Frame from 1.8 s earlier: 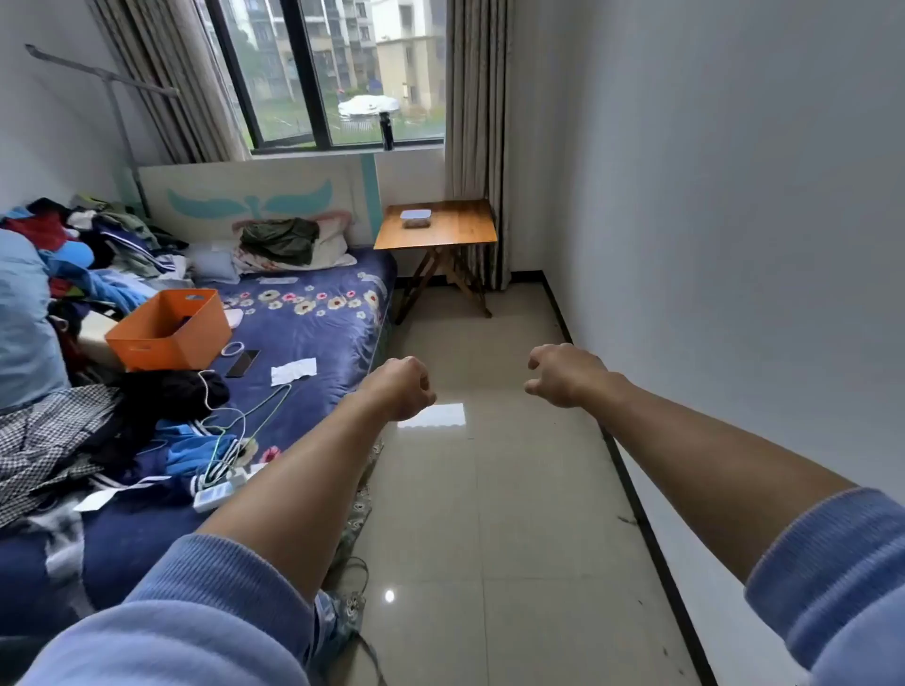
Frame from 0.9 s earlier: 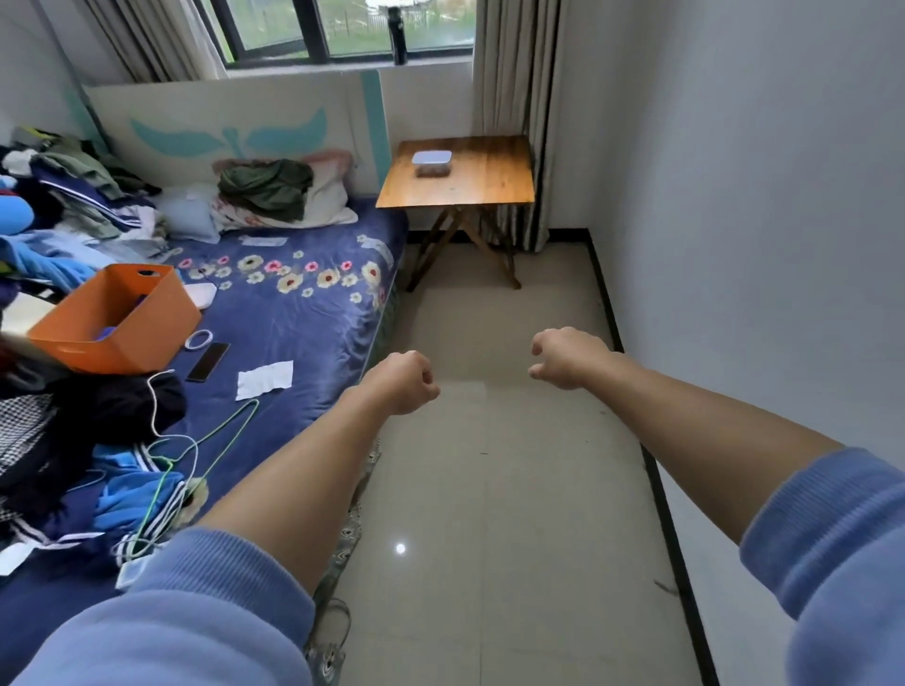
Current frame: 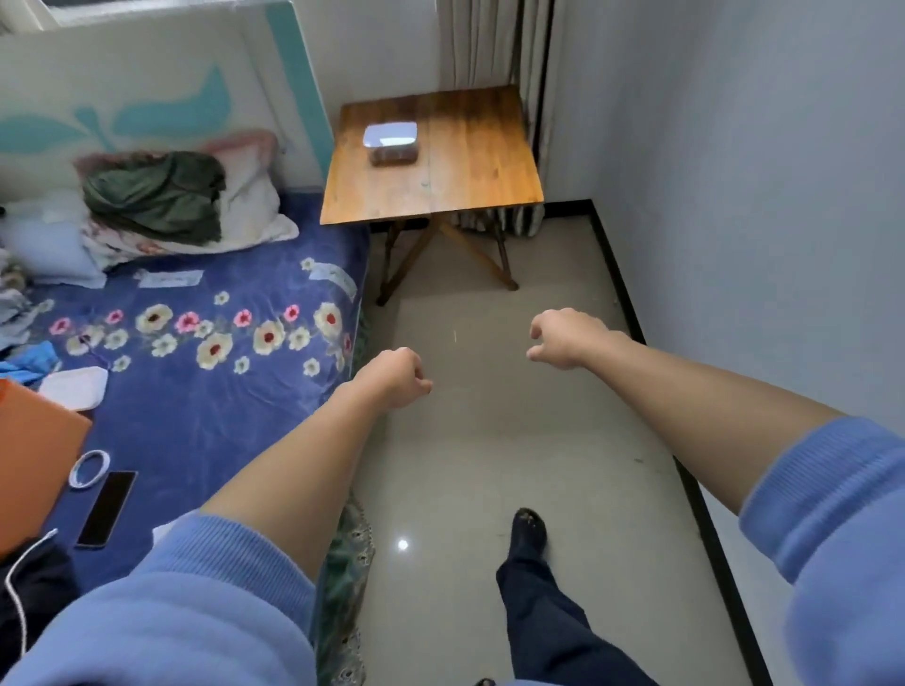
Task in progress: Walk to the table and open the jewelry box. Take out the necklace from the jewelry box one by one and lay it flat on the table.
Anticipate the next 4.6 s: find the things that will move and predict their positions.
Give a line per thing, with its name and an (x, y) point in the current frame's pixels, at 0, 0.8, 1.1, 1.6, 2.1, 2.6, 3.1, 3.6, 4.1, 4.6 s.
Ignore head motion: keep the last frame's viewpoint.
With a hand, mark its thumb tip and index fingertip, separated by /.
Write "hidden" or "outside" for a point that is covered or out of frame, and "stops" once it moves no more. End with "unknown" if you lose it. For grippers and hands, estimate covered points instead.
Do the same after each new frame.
left hand: (429, 382)/(418, 386) (370, 182)/(366, 191) (373, 142)/(369, 150) (366, 127)/(362, 133) (361, 132)/(357, 140) (370, 137)/(369, 142) (356, 119)/(361, 121) (365, 145)/(368, 155) stops
right hand: (532, 352)/(534, 339) (436, 162)/(443, 162) (430, 120)/(437, 120) (412, 122)/(417, 124) (410, 128)/(416, 127) (406, 131)/(414, 132) (409, 105)/(408, 107) (412, 108)/(413, 109) (410, 104)/(415, 105) (397, 150)/(403, 150)

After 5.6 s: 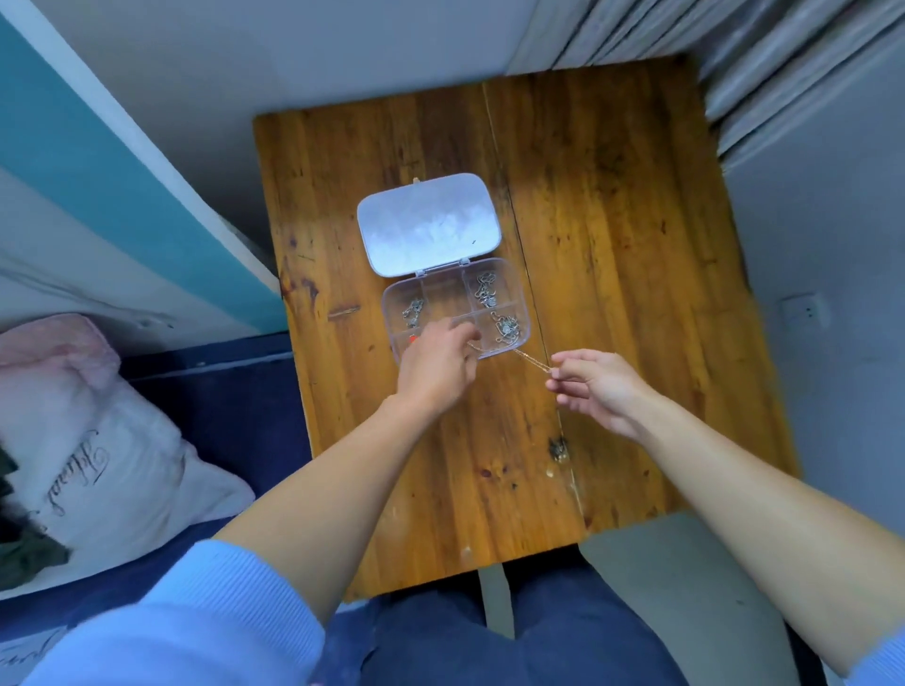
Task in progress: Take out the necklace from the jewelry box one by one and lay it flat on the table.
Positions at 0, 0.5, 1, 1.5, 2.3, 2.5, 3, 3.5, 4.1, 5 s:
rose-gold necklace with white flower pendant: (520, 354) (549, 358) (549, 358) (424, 416) (365, 451) stops
gold necklace with red pendant: (412, 341) (412, 341) (412, 341) (412, 341) (412, 341) (412, 341) (412, 341) (412, 341) (414, 359) (445, 352)
left hand: (470, 350)/(477, 334) (514, 343)/(503, 348) (477, 342)/(488, 370) (336, 394)/(350, 402) (350, 366)/(345, 370) (352, 367)/(344, 366) (358, 324)/(354, 335) (380, 294)/(377, 311) (379, 293)/(380, 309) (407, 320)/(411, 319)
right hand: (552, 376)/(549, 363) (576, 379)/(574, 364) (592, 360)/(583, 347) (507, 443)/(502, 429) (389, 513)/(397, 521) (389, 510)/(402, 521) (442, 348)/(448, 357) (408, 337)/(417, 335) (430, 343)/(428, 346) (472, 331)/(473, 333)

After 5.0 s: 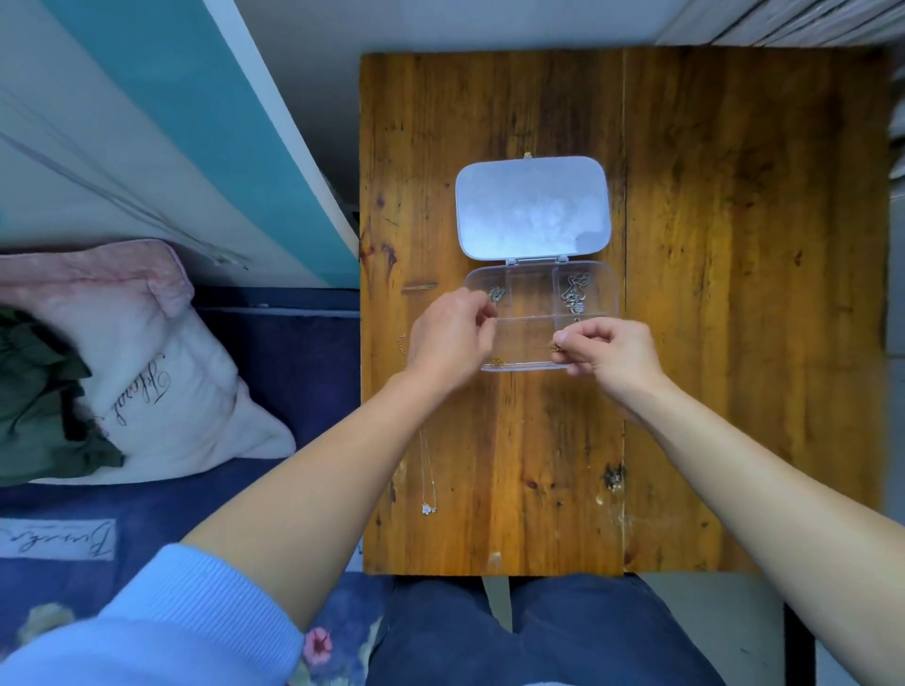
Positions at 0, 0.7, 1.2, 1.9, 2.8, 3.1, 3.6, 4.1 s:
gold necklace with red pendant: (523, 356) (568, 367) (525, 387) (472, 451) (469, 460) stops
thin silver necklace with small pendant: (496, 293) (496, 293) (496, 293) (496, 293) (496, 293) (496, 293) (490, 301) (522, 314)
left hand: (490, 314)/(493, 313) (539, 358)/(529, 361) (445, 336)/(453, 367) (456, 377)/(452, 378) (453, 314)/(447, 327) (467, 326)/(461, 334) stops
right hand: (557, 339)/(558, 342) (601, 373)/(603, 362) (586, 410)/(582, 407) (485, 515)/(484, 521) (518, 445)/(526, 450) (506, 308)/(512, 308) (492, 304)/(505, 289) (530, 309)/(530, 312)

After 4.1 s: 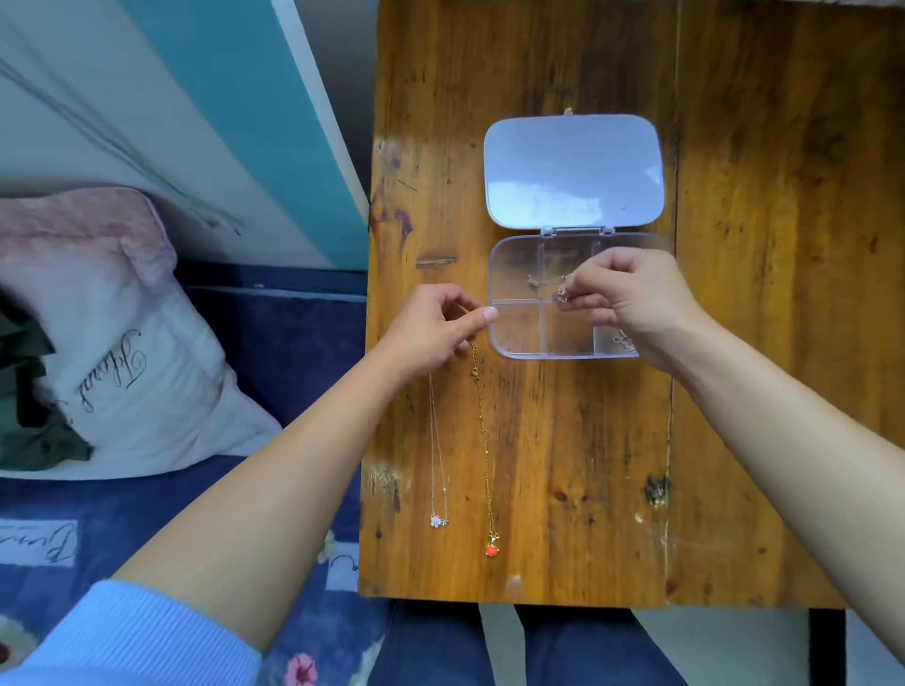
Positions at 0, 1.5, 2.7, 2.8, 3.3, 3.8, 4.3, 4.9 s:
thin silver necklace with small pendant: (560, 291) (629, 334) (612, 335) (595, 348) (544, 443) (545, 483) stops
left hand: (497, 310)/(488, 314) (608, 288)/(586, 300) (545, 315)/(543, 323) (517, 319)/(517, 328) (506, 358)/(513, 354) (522, 388)/(534, 401) (551, 363)/(529, 366) (508, 308)/(493, 291)
right hand: (571, 284)/(572, 287) (658, 370)/(661, 359) (689, 337)/(675, 340) (693, 348)/(679, 353) (581, 523)/(584, 525) (543, 557)/(548, 574) (622, 475)/(633, 484) (637, 266)/(629, 255)

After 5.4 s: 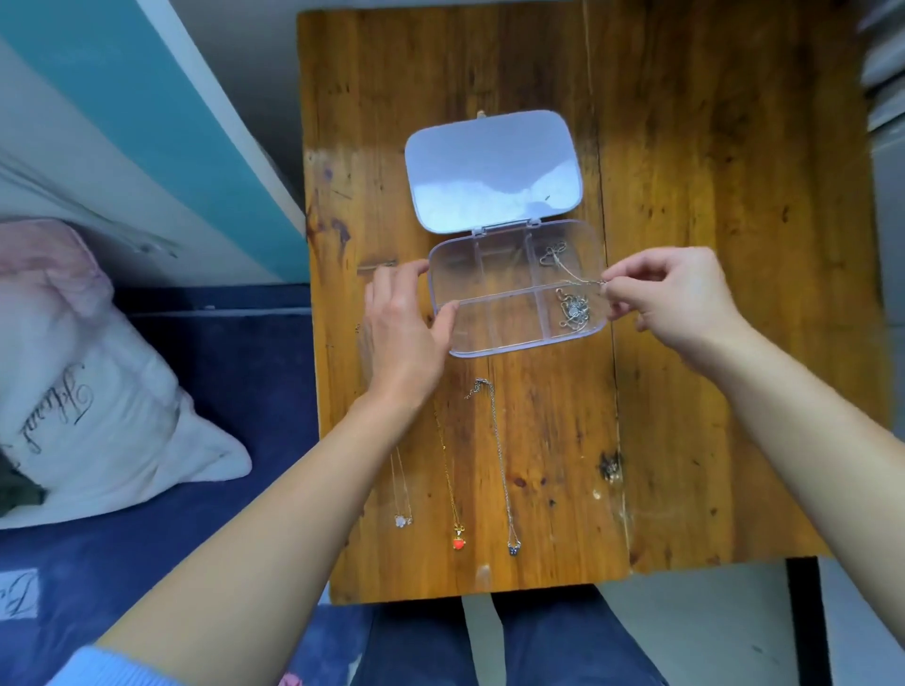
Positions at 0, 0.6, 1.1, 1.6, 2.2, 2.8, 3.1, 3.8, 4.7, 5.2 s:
silver necklace with oval gem pendant: (570, 270) (626, 308) (641, 302) (585, 325) (558, 452) (550, 463) stops
silver necklace with round pendant: (573, 310) (573, 310) (573, 310) (573, 310) (573, 310) (573, 310) (573, 310) hidden (651, 316) (640, 323)
left hand: (454, 297)/(428, 263) (589, 291)/(592, 282) (595, 253)/(611, 273) (511, 270)/(522, 276) (526, 366)/(530, 369) (523, 358)/(520, 362) (501, 341)/(477, 353) (497, 339)/(477, 352) (633, 324)/(629, 294) (593, 293)/(591, 324)
right hand: (611, 295)/(604, 290) (658, 325)/(653, 314) (672, 324)/(669, 316) (652, 364)/(645, 360) (574, 520)/(581, 536) (577, 498)/(592, 507) (598, 312)/(601, 313) (573, 291)/(567, 296) (701, 324)/(690, 324) (703, 341)/(696, 348)

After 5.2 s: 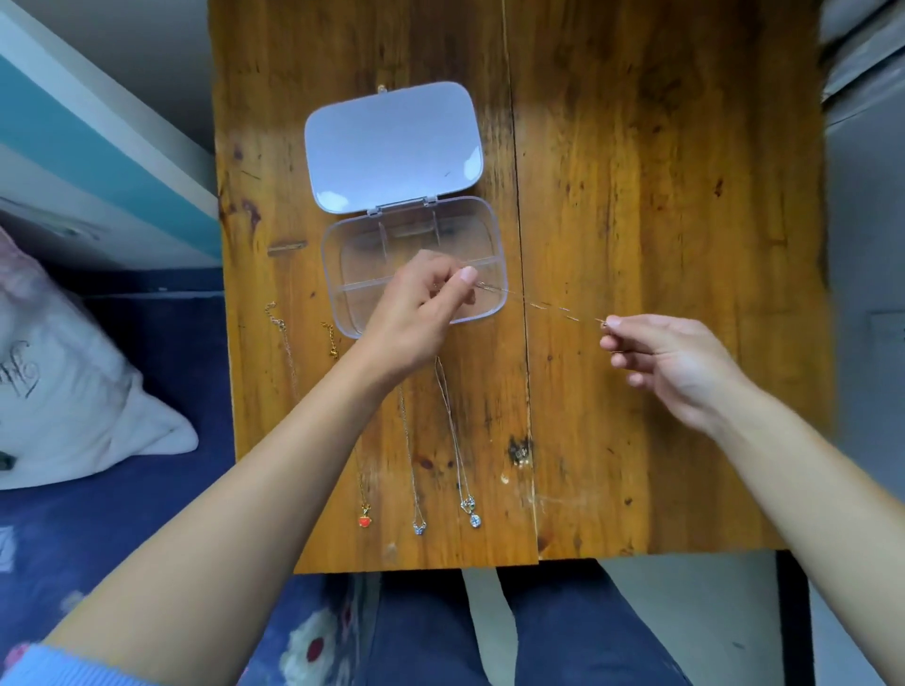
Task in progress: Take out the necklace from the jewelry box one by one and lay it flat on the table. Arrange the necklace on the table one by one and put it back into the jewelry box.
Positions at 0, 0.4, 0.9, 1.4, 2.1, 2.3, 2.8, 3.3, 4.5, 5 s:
gold necklace with red pendant: (362, 488) (362, 488) (362, 488) (362, 488) (362, 488) (362, 488) (362, 488) (340, 430) (277, 368) (282, 325)
silver necklace with oval gem pendant: (454, 436) (454, 436) (454, 436) (454, 436) (454, 436) (451, 436) (424, 426) (365, 317) (350, 284) (350, 284)
silver necklace with round pendant: (543, 304) (528, 354) (523, 428) (522, 430) (511, 429) stops
left hand: (469, 272)/(471, 305) (439, 328)/(440, 343) (486, 342)/(484, 348) (494, 337)/(479, 342) (294, 343)/(289, 354) (299, 365)/(289, 371) (335, 373)/(317, 387) (354, 403)/(337, 408) (298, 360)/(297, 376) (277, 230)/(281, 241)
right hand: (605, 323)/(599, 331) (610, 374)/(606, 379) (548, 517)/(554, 530) (533, 509)/(556, 524) (434, 425)/(456, 418) (438, 423)/(451, 428) (436, 410)/(442, 421) (382, 274)/(369, 266) (445, 228)/(433, 218) (500, 262)/(500, 249)

